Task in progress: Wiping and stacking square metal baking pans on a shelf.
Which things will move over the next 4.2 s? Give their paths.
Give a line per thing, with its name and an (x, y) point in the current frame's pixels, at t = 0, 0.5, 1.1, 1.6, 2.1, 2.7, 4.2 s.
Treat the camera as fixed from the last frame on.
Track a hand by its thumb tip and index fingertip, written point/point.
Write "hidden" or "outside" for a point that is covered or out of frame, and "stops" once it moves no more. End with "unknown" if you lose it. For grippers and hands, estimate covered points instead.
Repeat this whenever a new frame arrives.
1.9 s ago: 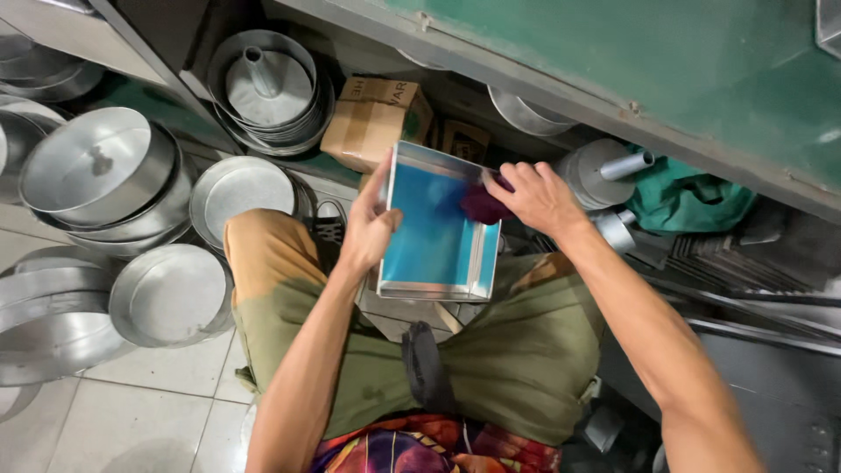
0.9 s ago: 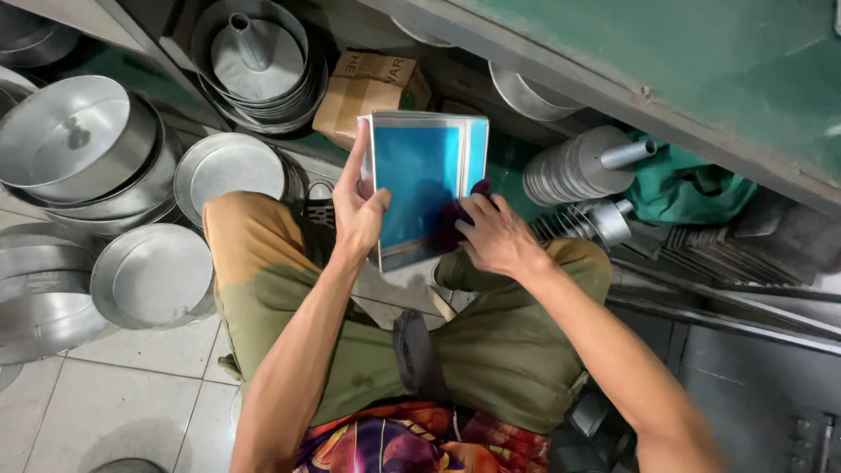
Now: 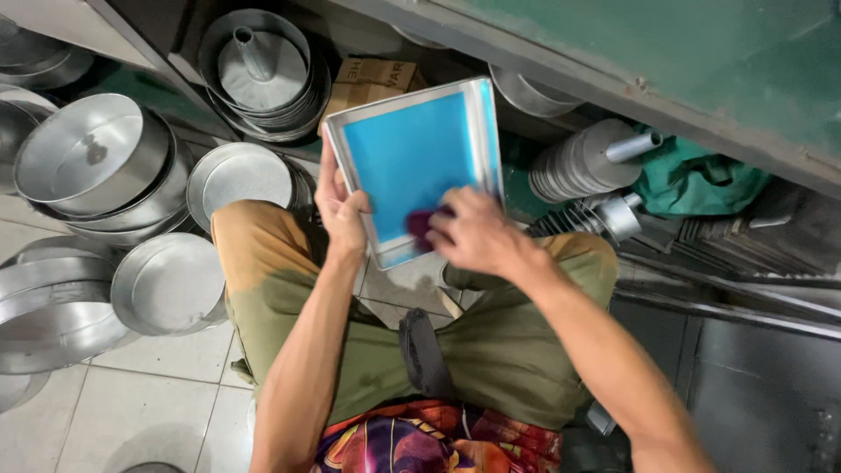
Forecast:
square metal baking pan with blue inside: (415, 168) (426, 173) (428, 175) (459, 204) (443, 182) (447, 178) (407, 181)
maroon cloth: (424, 226) (393, 246) (400, 242) (405, 166) (396, 216) (458, 147) (391, 241)
left hand: (375, 215)/(343, 133) (384, 218)/(357, 141) (382, 201)/(341, 138) (395, 183)/(388, 143) (371, 177)/(357, 142) (390, 182)/(355, 135) (357, 214)/(335, 145)
right hand: (431, 246)/(438, 235) (392, 260)/(396, 256) (412, 268)/(389, 224) (401, 163)/(415, 154) (394, 210)/(387, 200) (449, 178)/(473, 139) (397, 259)/(386, 258)

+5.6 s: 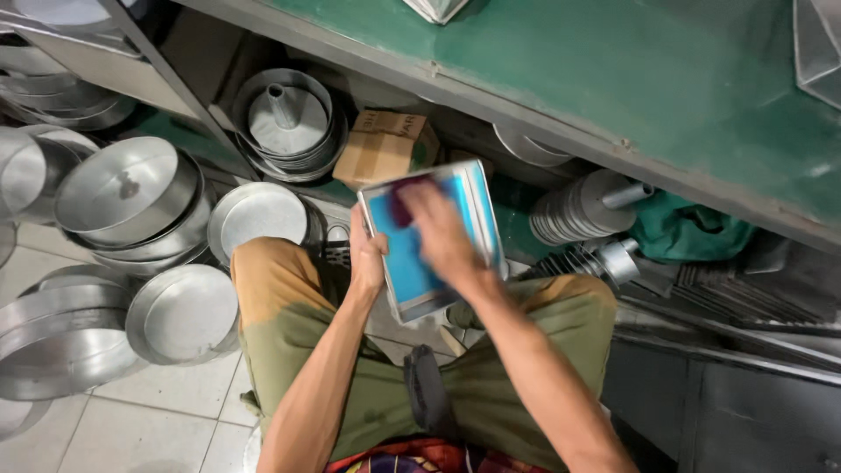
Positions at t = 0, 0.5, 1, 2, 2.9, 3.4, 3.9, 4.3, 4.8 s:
square metal baking pan with blue inside: (431, 239) (419, 213) (437, 230) (448, 247) (416, 228) (414, 207) (408, 211) (399, 208) (488, 234)
maroon cloth: (407, 201) (398, 253) (391, 206) hidden (463, 171) (488, 211) (454, 194) (519, 254) (586, 334)
left hand: (383, 257)/(374, 208) (378, 240)/(353, 198) (391, 251)/(378, 223) (387, 204)/(402, 224) (352, 214)/(382, 235) (348, 212)/(375, 222) (339, 216)/(367, 230) (315, 211)/(338, 225) (387, 198)/(407, 222)
right hand: (421, 226)/(400, 195) (426, 270)/(404, 254) (387, 249)/(380, 233) (535, 211)/(527, 209) (472, 191)/(476, 168) (493, 221)/(508, 195) (463, 218)/(466, 194) (526, 232)/(527, 226) (599, 317)/(581, 288)

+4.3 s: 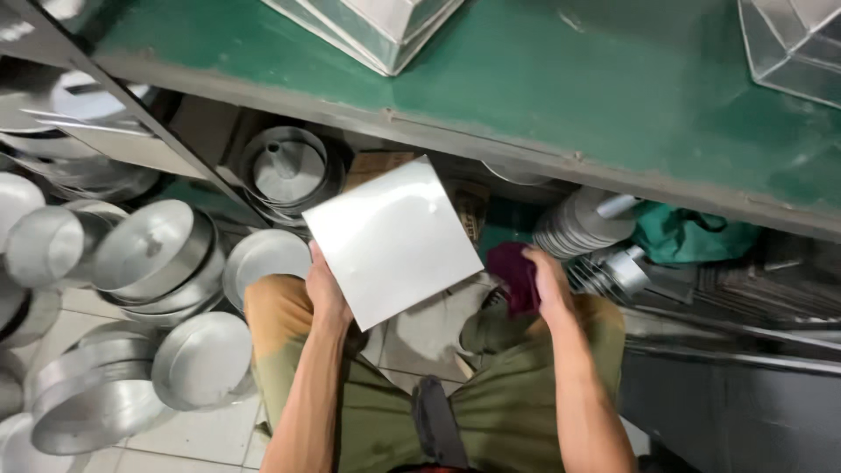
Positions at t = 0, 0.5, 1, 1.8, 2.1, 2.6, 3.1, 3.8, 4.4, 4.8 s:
square metal baking pan with blue inside: (393, 242) (470, 256) outside outside outside outside outside outside stops
maroon cloth: (513, 273) (573, 344) (811, 272) outside outside outside outside outside outside outside
left hand: (314, 252)/(338, 263) (360, 232)/(383, 251) outside/(826, 96) (822, 29)/outside outside outside outside outside outside outside
right hand: (515, 251)/(518, 245) (580, 325)/(565, 299) outside outside outside outside outside outside outside outside

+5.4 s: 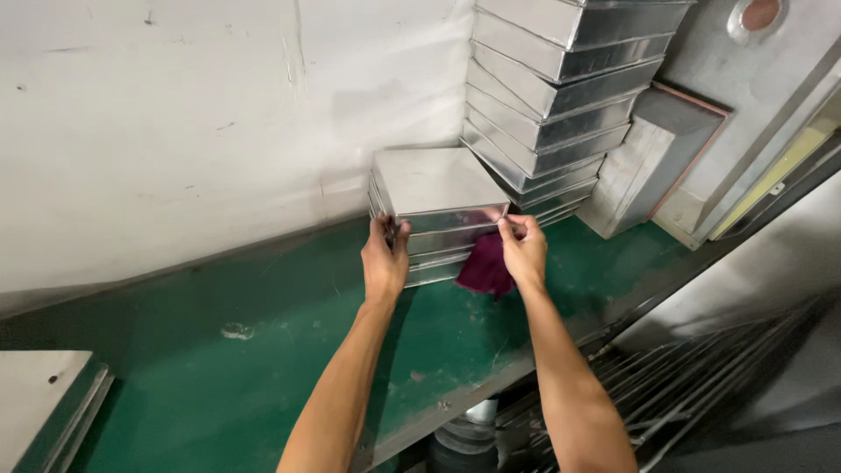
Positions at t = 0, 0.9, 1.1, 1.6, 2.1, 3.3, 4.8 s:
square metal baking pan with blue inside: (439, 187) (439, 186) (438, 188) (438, 187) (435, 178) (436, 182) (387, 231)
maroon cloth: (485, 265) (500, 278) (473, 259) (460, 266) (484, 260) (489, 259) (279, 389)
left hand: (407, 231)/(393, 227) (417, 270)/(389, 250) (429, 269)/(400, 251) (428, 259)/(405, 245) (420, 227)/(396, 211) (406, 231)/(395, 219) outside
right hand: (502, 224)/(507, 221) (505, 229)/(487, 248) (490, 224)/(479, 232) (462, 233)/(468, 238) (483, 223)/(509, 214) (491, 221)/(504, 209) (278, 317)/(274, 342)

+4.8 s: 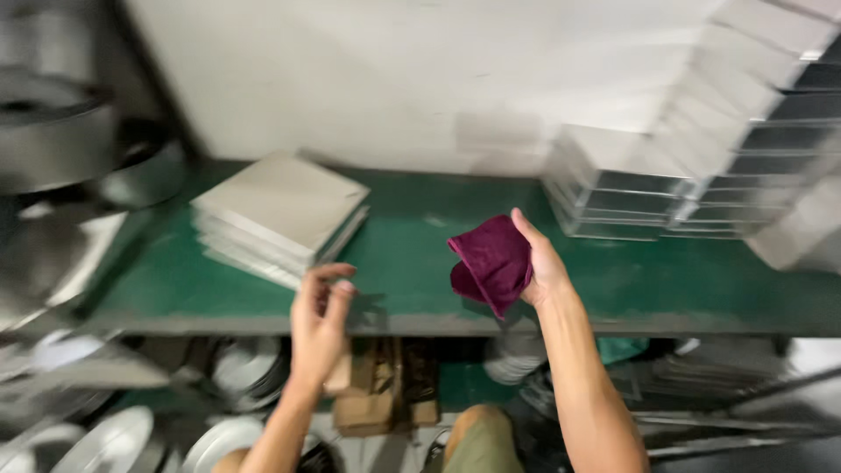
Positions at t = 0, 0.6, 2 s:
maroon cloth: (491, 263) (349, 312) (363, 312)
square metal baking pan with dark spot: (281, 208) (293, 230) (296, 233)
left hand: (344, 294)/(350, 280) (218, 240)/(220, 246) (246, 260)/(239, 263)
right hand: (511, 218)/(499, 234) (340, 273)/(347, 285) (353, 271)/(360, 282)

